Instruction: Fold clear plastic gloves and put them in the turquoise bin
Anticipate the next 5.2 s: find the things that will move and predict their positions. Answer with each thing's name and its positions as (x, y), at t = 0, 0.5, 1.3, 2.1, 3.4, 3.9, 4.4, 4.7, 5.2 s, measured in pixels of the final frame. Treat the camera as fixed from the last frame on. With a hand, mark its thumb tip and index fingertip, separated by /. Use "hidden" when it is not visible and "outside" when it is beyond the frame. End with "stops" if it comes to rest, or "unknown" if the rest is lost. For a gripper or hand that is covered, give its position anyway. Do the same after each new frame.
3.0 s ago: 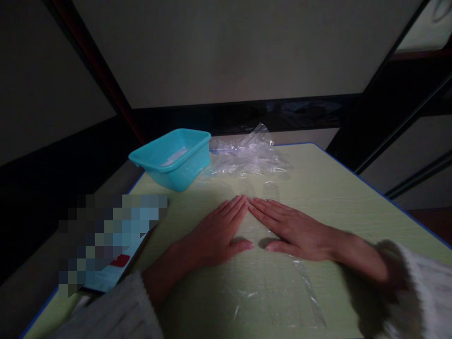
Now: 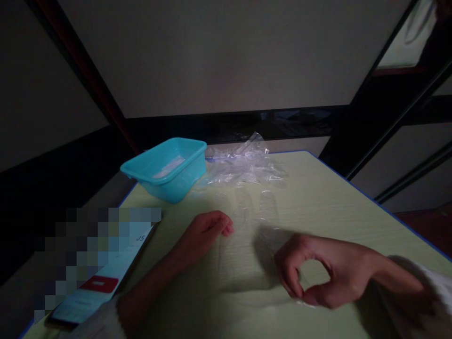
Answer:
clear plastic glove: (253, 259) (255, 244) (253, 228) (250, 214) stops
left hand: (230, 218)/(232, 231) (223, 211)/(230, 240) (228, 219)/(226, 231) (230, 204)/(220, 211) (228, 218)/(214, 197) (226, 232)/(211, 197) (225, 227)/(216, 202) (225, 222)/(211, 198) (223, 223)/(212, 198)
right hand: (310, 303)/(309, 309) (300, 269)/(297, 264) (292, 215)/(278, 228) (272, 204)/(278, 208) (275, 211)/(274, 195) (273, 210)/(273, 196) stops

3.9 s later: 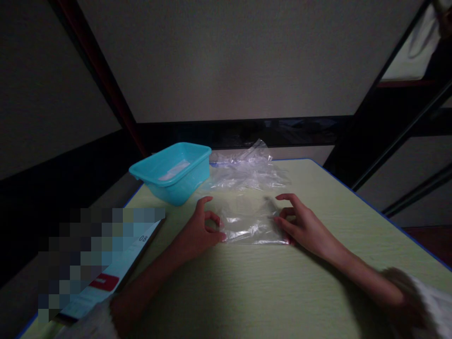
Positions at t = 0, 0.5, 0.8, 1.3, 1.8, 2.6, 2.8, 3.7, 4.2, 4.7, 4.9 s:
clear plastic glove: (251, 219) (251, 220) (251, 220) (251, 222) (251, 221) (248, 224) (249, 226) (250, 225) (250, 226) (249, 231) (249, 231)
left hand: (226, 237)/(213, 201) (226, 231)/(218, 206) (226, 226)/(213, 202) (224, 228)/(214, 202) (221, 217)/(213, 195) (241, 240)/(246, 220) (239, 258)/(246, 223) (223, 247)/(221, 256) (219, 249)/(220, 261) (238, 282)/(252, 237) (240, 288)/(247, 232)
right hand: (274, 217)/(275, 203) (272, 217)/(274, 203) (272, 219)/(275, 202) (273, 217)/(276, 201) (274, 212)/(276, 199) (261, 242)/(249, 220) (264, 261)/(247, 222) (288, 244)/(289, 256) (289, 246)/(294, 262) (275, 275)/(250, 232) (275, 300)/(246, 238)

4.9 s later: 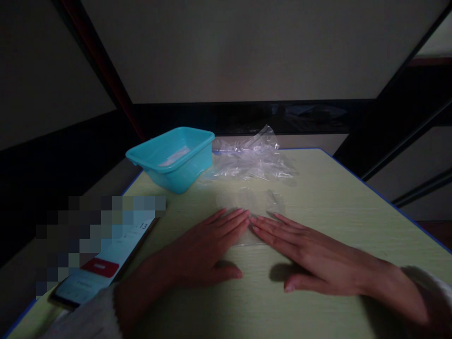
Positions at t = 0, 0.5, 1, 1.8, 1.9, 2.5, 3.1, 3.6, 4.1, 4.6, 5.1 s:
left hand: (244, 279)/(252, 222) (245, 284)/(249, 221) (247, 279)/(250, 223) (238, 245)/(241, 209) (239, 250)/(240, 208) (253, 241)/(250, 207) (259, 248)/(252, 211) (266, 270)/(253, 210) (245, 232)/(236, 202) (240, 238)/(242, 226) (246, 255)/(242, 233)
right hand: (281, 292)/(252, 229) (288, 319)/(248, 250) (267, 242)/(255, 205) (271, 236)/(260, 199) (273, 242)/(260, 199) (265, 231)/(252, 196) (256, 247)/(248, 207) (259, 268)/(250, 206) (260, 236)/(256, 200) (283, 260)/(271, 248) (284, 244)/(279, 249)

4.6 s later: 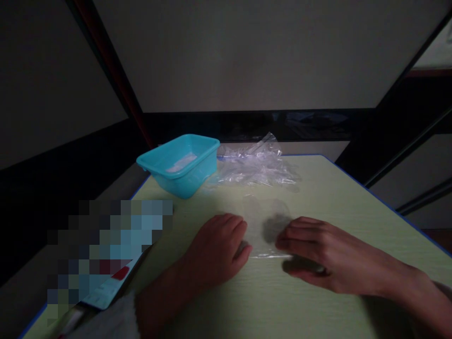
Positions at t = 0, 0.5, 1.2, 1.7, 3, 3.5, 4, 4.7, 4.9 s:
clear plastic glove: (260, 227) (259, 227) (263, 216) (271, 230) (266, 235) (269, 247) (269, 271) stops
left hand: (245, 243)/(247, 231) (251, 260)/(247, 238) (236, 217)/(242, 224) (239, 224)/(239, 243) (225, 207)/(223, 202) (219, 204)/(218, 199) stops
right hand: (288, 266)/(275, 254) (289, 249)/(284, 255) (291, 214)/(288, 219) (300, 214)/(295, 218) (284, 204)/(286, 207) (293, 227)/(297, 215) (295, 247)/(277, 217) (301, 277)/(269, 207) (304, 279)/(266, 208)

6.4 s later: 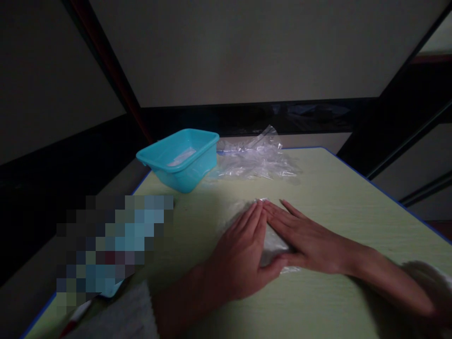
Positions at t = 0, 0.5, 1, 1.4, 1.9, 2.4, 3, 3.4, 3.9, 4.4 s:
clear plastic glove: (266, 240) (260, 239) (260, 239) (256, 239) (256, 240) (254, 241) (250, 229) (248, 222) (248, 223) (248, 219)
left hand: (281, 259)/(269, 212) (277, 273)/(256, 216) (233, 211)/(233, 200) (227, 216)/(232, 210) (229, 216)/(232, 211) (227, 216)/(231, 213) (225, 206)/(227, 212) (221, 201)/(228, 210) (224, 230)/(234, 210) (235, 254)/(240, 205)

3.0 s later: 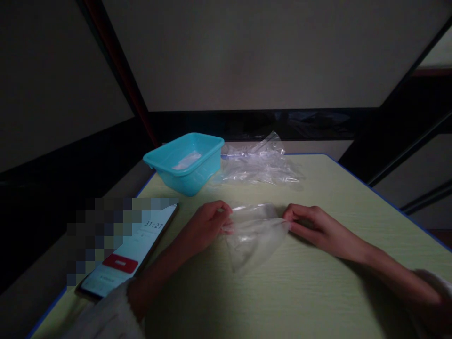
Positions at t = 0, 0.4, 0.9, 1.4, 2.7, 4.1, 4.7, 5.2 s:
clear plastic glove: (256, 234) (253, 227) (254, 228) (253, 223) (256, 218) (254, 219) stops
left hand: (230, 210)/(232, 216) (226, 205)/(232, 214) (229, 234)/(239, 215) (241, 259)/(245, 209) (233, 219)/(231, 199) (232, 218)/(230, 200) (217, 206)/(217, 193) (218, 206)/(223, 197)
right hand: (283, 223)/(290, 232) (273, 214)/(280, 220) (276, 225)/(272, 218) (271, 209)/(284, 225) (285, 204)/(282, 198) (263, 249)/(254, 209) (263, 250)/(253, 207) (265, 240)/(255, 204)

